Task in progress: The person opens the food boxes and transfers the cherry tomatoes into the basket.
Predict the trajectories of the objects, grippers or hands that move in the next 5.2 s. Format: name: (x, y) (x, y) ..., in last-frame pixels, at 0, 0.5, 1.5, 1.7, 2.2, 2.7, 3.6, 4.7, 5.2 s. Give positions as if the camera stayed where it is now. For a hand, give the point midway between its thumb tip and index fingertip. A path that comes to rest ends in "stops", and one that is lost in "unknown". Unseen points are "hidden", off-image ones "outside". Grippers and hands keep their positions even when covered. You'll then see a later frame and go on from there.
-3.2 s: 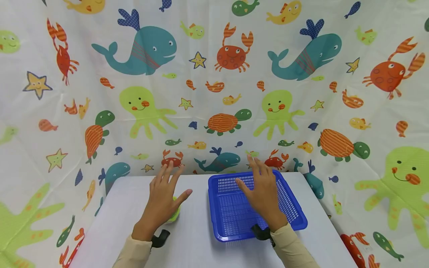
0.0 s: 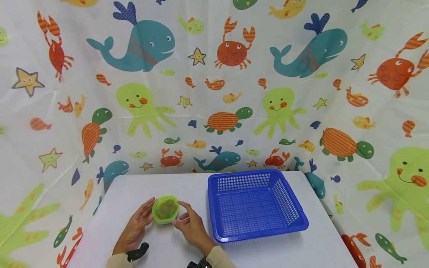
green plastic lid: (166, 208) (166, 208) (165, 207) (165, 208) (174, 201) (185, 201) (193, 208) (192, 211) (195, 209)
right hand: (171, 213) (168, 217) (166, 218) (166, 218) (175, 214) (184, 212) (194, 217) (187, 217) (176, 211)

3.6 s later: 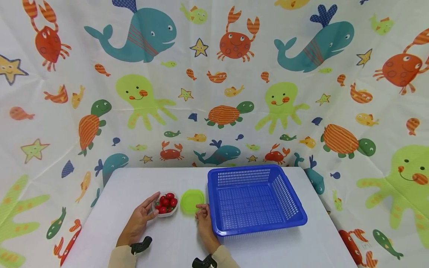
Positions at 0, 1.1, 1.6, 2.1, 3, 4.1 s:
right hand: (193, 211) (186, 211) (176, 205) (170, 200) stops

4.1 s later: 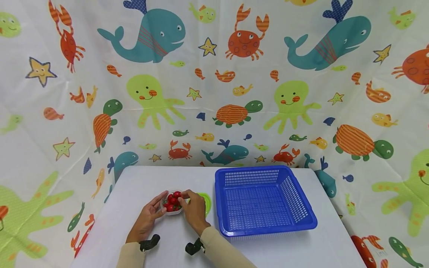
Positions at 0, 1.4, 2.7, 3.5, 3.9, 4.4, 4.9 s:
red cherry tomato: (181, 199) (182, 199) (207, 186) (223, 184) (228, 185) stops
right hand: (175, 197) (176, 197) (203, 186) (219, 185) (225, 186) (226, 186) (225, 189)

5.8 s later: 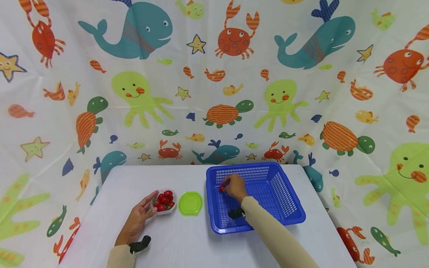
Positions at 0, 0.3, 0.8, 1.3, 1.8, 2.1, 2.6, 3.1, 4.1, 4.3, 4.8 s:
right hand: (219, 187) (216, 181) (201, 175) (183, 181) (170, 187) (167, 190) (164, 196) (162, 200) stops

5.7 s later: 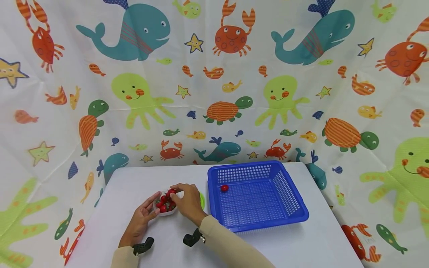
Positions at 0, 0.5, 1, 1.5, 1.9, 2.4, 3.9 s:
red cherry tomato: (172, 193) (174, 188) (182, 182) (192, 178) (202, 175) (213, 174) (230, 179)
right hand: (165, 191) (169, 187) (178, 181) (188, 177) (198, 175) (209, 174) (229, 181)

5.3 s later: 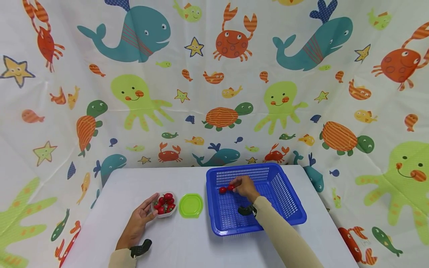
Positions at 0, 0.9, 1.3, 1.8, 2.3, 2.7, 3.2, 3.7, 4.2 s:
right hand: (229, 189) (232, 187) (229, 181) (219, 178) (207, 178) (197, 180) (188, 184) (178, 186) (173, 190)

